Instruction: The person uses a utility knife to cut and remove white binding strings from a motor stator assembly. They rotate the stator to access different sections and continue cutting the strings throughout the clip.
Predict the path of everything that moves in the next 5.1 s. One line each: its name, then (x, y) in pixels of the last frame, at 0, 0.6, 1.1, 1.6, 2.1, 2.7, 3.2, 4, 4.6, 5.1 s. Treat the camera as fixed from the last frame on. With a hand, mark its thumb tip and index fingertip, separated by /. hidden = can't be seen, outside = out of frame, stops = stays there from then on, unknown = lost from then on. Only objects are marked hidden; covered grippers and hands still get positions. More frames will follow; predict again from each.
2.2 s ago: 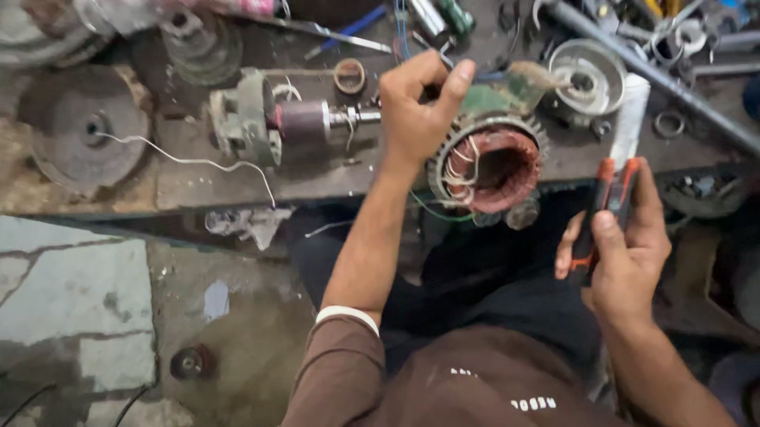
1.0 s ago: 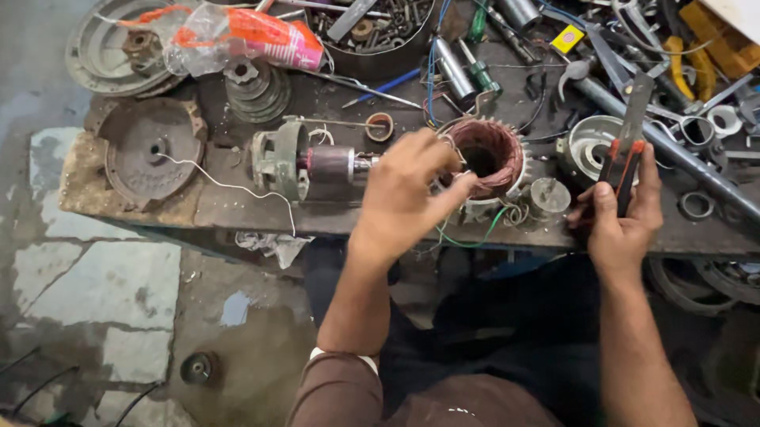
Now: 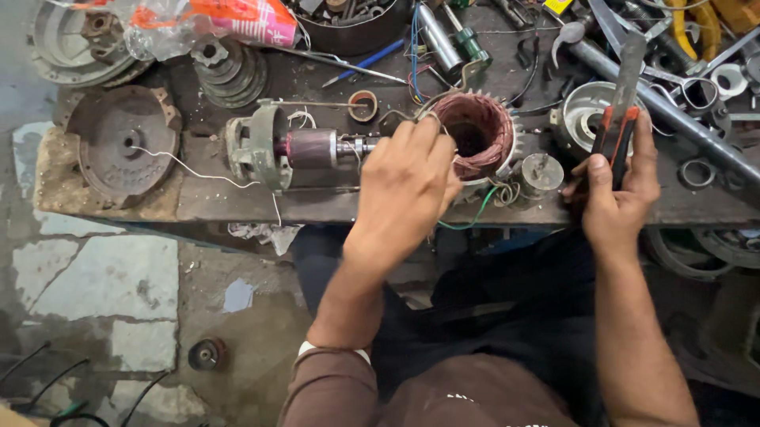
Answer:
orange and black utility knife: (619, 121) (619, 117) (636, 109) (631, 112) (632, 114) (622, 116) (629, 135) (488, 180) (486, 182) (495, 193)
left hand: (449, 173)/(442, 160) (458, 179)/(439, 170) (464, 167)/(445, 166) (464, 171)/(458, 162) (465, 175)/(443, 170) (459, 174)/(450, 175) (464, 170)/(452, 167) (456, 166)/(447, 161) stops
right hand: (594, 155)/(642, 118) (598, 152)/(642, 114) (611, 148)/(662, 100) (606, 147)/(653, 100) (608, 149)/(655, 104) (600, 153)/(646, 105) (613, 162)/(672, 117) (498, 221)/(502, 181) (492, 227)/(494, 183) (505, 234)/(513, 197)

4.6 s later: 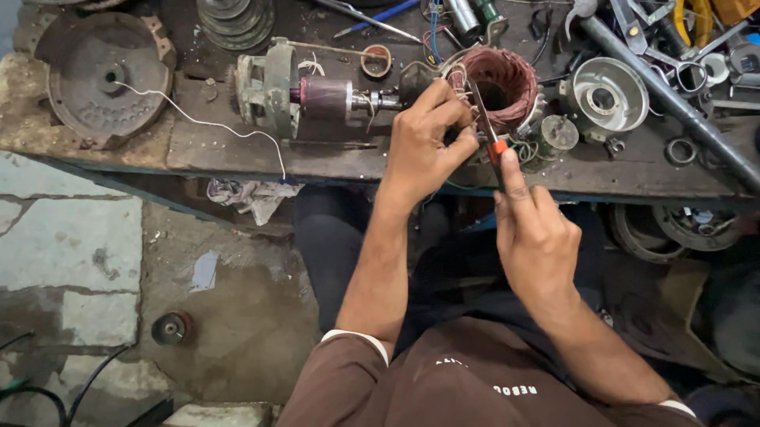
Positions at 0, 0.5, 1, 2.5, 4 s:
orange and black utility knife: (498, 149) (505, 162) (581, 180) (616, 150) (599, 126)
motor stator with copper windings: (492, 91) (492, 91) (492, 91) (501, 101) (510, 109)
left hand: (472, 131)/(460, 123) (466, 133)/(456, 127) (454, 114)/(443, 102) (508, 140)/(483, 64) (484, 118)/(482, 108)
right hand: (498, 196)/(509, 148) (509, 204)/(526, 163) (564, 215)/(605, 177) (588, 176)/(627, 156) (580, 157)/(612, 132)

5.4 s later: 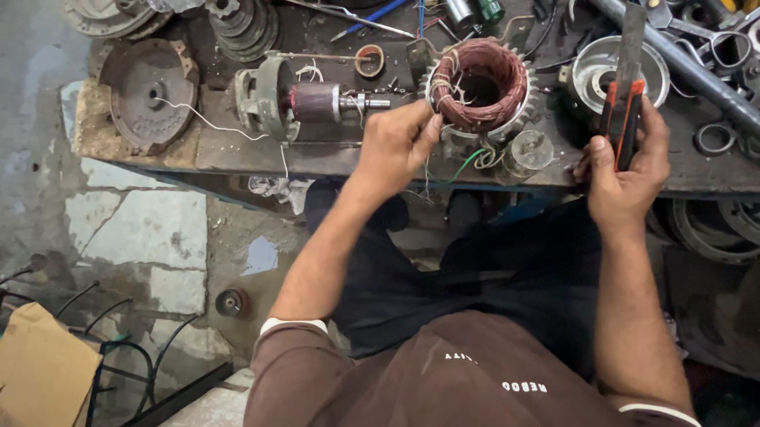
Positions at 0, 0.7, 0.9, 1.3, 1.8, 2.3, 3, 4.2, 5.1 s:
orange and black utility knife: (623, 95) (631, 93) (637, 105) (635, 104) (633, 106) (621, 112) (620, 113) (622, 114) (635, 98)
left hand: (441, 120)/(426, 126) (394, 118)/(390, 115) (441, 132)/(430, 96) (441, 133)/(442, 121) (441, 131)/(442, 121) (429, 145)/(434, 142) (415, 137)/(419, 136) (450, 140)/(449, 139) (442, 135)/(413, 134)
right hand: (596, 138)/(638, 107) (594, 139)/(634, 106) (613, 148)/(656, 109) (607, 147)/(652, 108) (606, 150)/(647, 110) (600, 156)/(640, 117) (603, 155)/(640, 117) (606, 154)/(643, 116) (612, 140)/(648, 108)

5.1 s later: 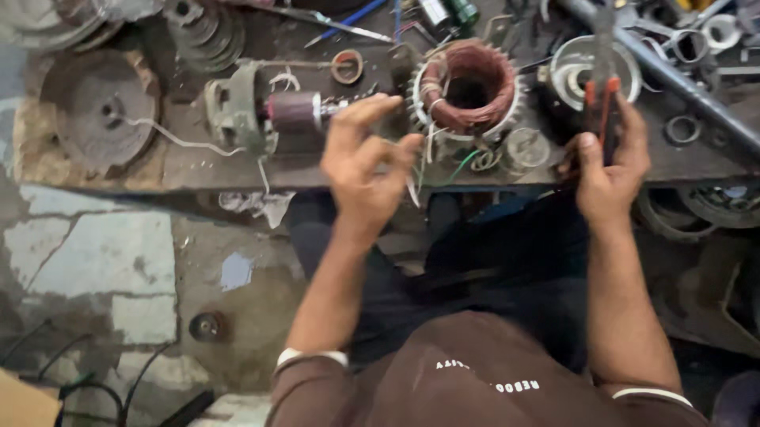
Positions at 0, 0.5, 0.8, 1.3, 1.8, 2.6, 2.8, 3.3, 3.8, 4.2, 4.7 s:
motor stator with copper windings: (468, 90) (468, 90) (468, 90) (468, 90) (471, 90) (467, 91) (466, 98) (472, 118) stops
piece of white binding string: hidden hidden hidden hidden hidden hidden hidden (425, 156) (426, 154) (410, 159) (419, 151)
left hand: (428, 139)/(399, 139) (431, 143)/(426, 121) (424, 132)/(420, 131) (435, 136)/(411, 122) (485, 118)/(437, 50) (473, 146)/(408, 68) (473, 152)/(411, 73) (436, 164)/(399, 131) (425, 166)/(413, 164) (412, 163)/(402, 165) (357, 129)/(380, 153)

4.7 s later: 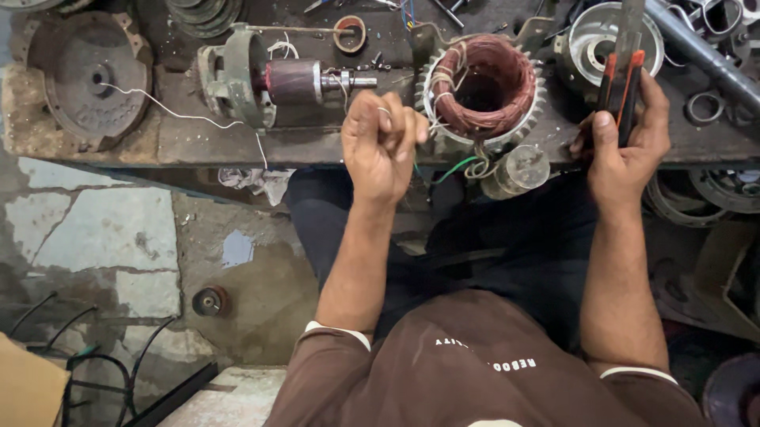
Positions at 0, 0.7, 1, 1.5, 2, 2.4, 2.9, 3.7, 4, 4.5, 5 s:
orange and black utility knife: (623, 65) (638, 50) (551, 17) (533, 10) (538, 10) (538, 7) (585, 66) (454, 143) (463, 153) (486, 159) (476, 154)
piece of white binding string: (425, 126) (427, 127) (428, 113) (417, 130) (417, 140) (406, 139) (434, 127) (436, 120) (438, 121) (446, 116) (446, 116)
left hand: (361, 100)/(384, 127) (375, 103)/(393, 127) (430, 122)/(427, 138) (364, 93)/(375, 124) (405, 156)/(408, 159) (388, 130)/(373, 146) (429, 142)/(418, 150) (425, 135)/(416, 154) stops
right hand: (601, 111)/(637, 79) (565, 116)/(663, 60) (503, 92)/outside (505, 82)/outside (511, 76)/outside (522, 79)/(581, 9) (564, 133)/(608, 65) (483, 193)/(456, 136) (498, 207)/(461, 145) (533, 217)/(493, 156) (521, 211)/(485, 151)

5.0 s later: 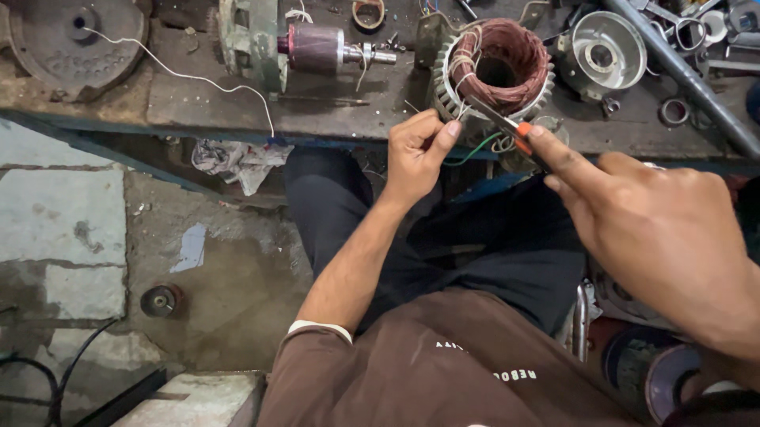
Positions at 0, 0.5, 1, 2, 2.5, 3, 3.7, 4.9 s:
orange and black utility knife: (524, 135) (527, 133) (523, 132) (675, 145) (651, 195) (623, 206) (618, 208) (617, 158)
piece of white binding string: (460, 114) (462, 120) (462, 124) (443, 138) (386, 65) (402, 9) stops
left hand: (457, 125)/(439, 146) (457, 130)/(439, 148) (454, 133)/(436, 151) (455, 150)/(447, 157) (446, 52)/(435, 42) unknown
right hand: (562, 190)/(535, 132) (568, 187)/(542, 135) (548, 189)/(530, 134) (692, 188)/(703, 147) (673, 232)/(668, 207) (644, 236)/(643, 208) (638, 235)/(633, 202) (627, 196)/(631, 153)

